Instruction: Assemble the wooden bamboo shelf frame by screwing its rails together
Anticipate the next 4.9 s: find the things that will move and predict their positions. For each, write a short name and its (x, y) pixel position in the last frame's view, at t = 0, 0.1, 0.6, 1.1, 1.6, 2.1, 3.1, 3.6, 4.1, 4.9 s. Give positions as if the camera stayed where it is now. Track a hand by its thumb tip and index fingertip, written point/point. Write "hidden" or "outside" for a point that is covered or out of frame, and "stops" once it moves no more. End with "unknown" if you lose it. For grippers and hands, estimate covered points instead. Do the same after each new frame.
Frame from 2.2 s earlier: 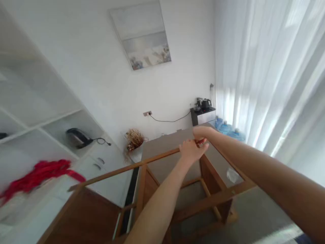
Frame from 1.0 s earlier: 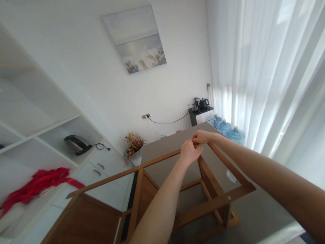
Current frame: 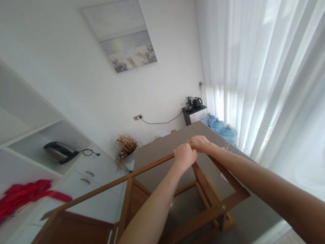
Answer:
wooden bamboo shelf frame: (133, 205) (134, 204) (147, 208) (140, 196) (143, 209) (144, 212) (144, 225) (142, 230) (142, 229) (148, 220)
small silver Allen key: hidden hidden hidden (185, 148) (183, 150) (175, 144) (195, 176) stops
left hand: (192, 151)/(190, 151) (191, 151)/(190, 151) (187, 153)/(189, 154) (184, 151)/(187, 153) (173, 154)/(175, 151) (172, 157)/(173, 152) outside/(136, 238) outside (118, 207)/(126, 202) (126, 183)/(128, 177)
right hand: (190, 148)/(190, 144) (190, 148)/(190, 144) (188, 143)/(191, 146) (188, 143)/(190, 147) (187, 145)/(185, 148) (182, 144)/(182, 147) (204, 181)/(201, 174) (206, 179)/(203, 173) (205, 182)/(202, 176) (205, 182)/(202, 177)

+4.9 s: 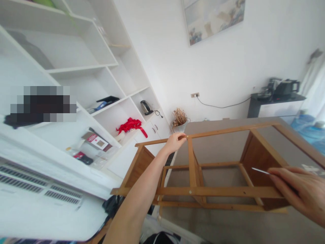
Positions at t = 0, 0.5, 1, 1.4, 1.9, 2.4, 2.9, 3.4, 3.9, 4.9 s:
wooden bamboo shelf frame: (196, 174) (194, 173) (195, 174) (195, 168) (196, 168) (196, 170) (192, 175) (203, 192) (218, 195) (216, 188)
small silver Allen key: (262, 171) (256, 163) (222, 169) (196, 173) (196, 174) (195, 179) (189, 186) (212, 198) (207, 182) (200, 159)
left hand: (185, 141)/(187, 138) (188, 151)/(189, 146) (196, 195)/(189, 191) (190, 199)/(189, 201) (201, 194)/(201, 194) (200, 200)/(199, 206) (188, 198)/(187, 189) (196, 180)/(196, 169) (199, 158)/(198, 152) (199, 152)/(202, 144)
right hand: (276, 183)/(269, 177) (268, 174)/(263, 167) unknown

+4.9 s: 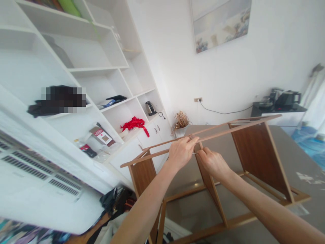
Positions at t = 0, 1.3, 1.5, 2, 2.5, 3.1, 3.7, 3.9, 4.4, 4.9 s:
wooden bamboo shelf frame: (207, 178) (191, 152) (192, 151) (191, 162) (194, 154) stops
small silver Allen key: (196, 153) (188, 161) (189, 164) (189, 160) (193, 160) (193, 156) stops
left hand: (194, 145)/(198, 139) (194, 165)/(190, 160) (193, 166)/(190, 163) (188, 163)/(189, 163) (190, 159)/(189, 163) (190, 156)/(191, 159) (190, 158)/(189, 162) (191, 159)/(188, 163) (190, 159)/(186, 164) (192, 155)/(190, 159)
right hand: (204, 157)/(202, 158) (190, 159)/(194, 163) (194, 162)/(195, 165) (191, 159)/(196, 164) (198, 157)/(196, 161) (196, 156)/(196, 161) (194, 157)/(195, 161) (193, 158)/(195, 162) (194, 158)/(198, 164) (197, 156)/(199, 162)

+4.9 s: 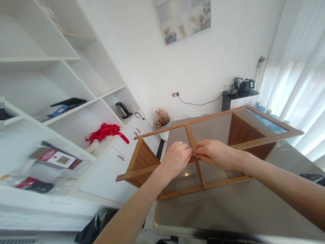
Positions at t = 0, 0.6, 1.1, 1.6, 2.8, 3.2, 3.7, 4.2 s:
small silver Allen key: (193, 154) (197, 156) (201, 158) hidden (200, 155) (196, 155) (191, 154) (194, 150)
left hand: (192, 153)/(189, 158) (197, 153)/(203, 153) (199, 156)/(198, 157) (198, 157)/(195, 163) (196, 155)/(197, 156) (194, 167)/(191, 171) (185, 155)/(183, 160) (191, 146)/(194, 147)
right hand: (198, 154)/(201, 159) (201, 146)/(200, 151) (207, 162)/(209, 168) (194, 176)/(192, 174) (206, 155)/(210, 162) (196, 162)/(196, 167) (195, 146)/(194, 151) (197, 151)/(201, 153)

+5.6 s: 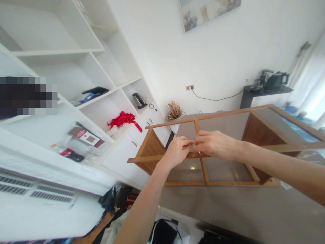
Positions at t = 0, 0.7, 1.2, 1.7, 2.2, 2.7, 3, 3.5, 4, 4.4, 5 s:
small silver Allen key: (194, 144) (198, 153) (202, 160) (192, 154) (197, 151) (196, 158) (199, 158) (205, 159) (195, 152) (199, 148) hidden
left hand: (191, 146)/(195, 148) (191, 160)/(194, 163) (208, 166)/(205, 181) (182, 157)/(184, 159) (193, 150)/(199, 151) (197, 162)/(201, 165) (225, 165)/(232, 164) (211, 162)/(214, 173) (191, 155)/(189, 163) (193, 146)/(193, 147) (187, 142)/(189, 143)
right hand: (198, 150)/(196, 152) (201, 151)/(203, 151) (200, 155)/(206, 161) (199, 145)/(205, 150) (199, 154)/(201, 156) (204, 152)/(208, 156) (202, 155)/(206, 157) (201, 156)/(204, 157) (198, 150)/(203, 154) (201, 147)/(197, 151) (201, 149)/(208, 153)

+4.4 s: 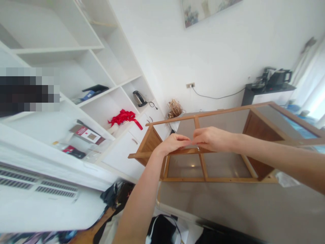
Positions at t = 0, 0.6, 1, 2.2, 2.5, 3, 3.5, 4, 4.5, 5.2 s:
wooden bamboo shelf frame: (201, 152) (201, 152) (201, 152) (201, 152) (201, 152) (201, 152) (201, 152) (198, 150) (202, 146) (204, 142)
small silver Allen key: (196, 146) hidden hidden hidden (201, 156) (194, 154) (191, 145) (188, 138) hidden hidden
left hand: (191, 144)/(191, 145) (184, 140)/(187, 141) (184, 140)/(187, 142) (215, 165)/(210, 179) (206, 164)/(206, 170) (192, 160)/(192, 168) (186, 146)/(188, 150) (187, 141)/(188, 137) (197, 153)/(196, 153) (201, 148)/(202, 144)
right hand: (198, 145)/(195, 149) (198, 147)/(205, 150) (197, 148)/(205, 153) (198, 150)/(203, 153) (197, 152)/(204, 158) (195, 149)/(204, 156) (198, 144)/(202, 151) (195, 140)/(197, 144) (204, 161)/(202, 163) (209, 155)/(204, 153)

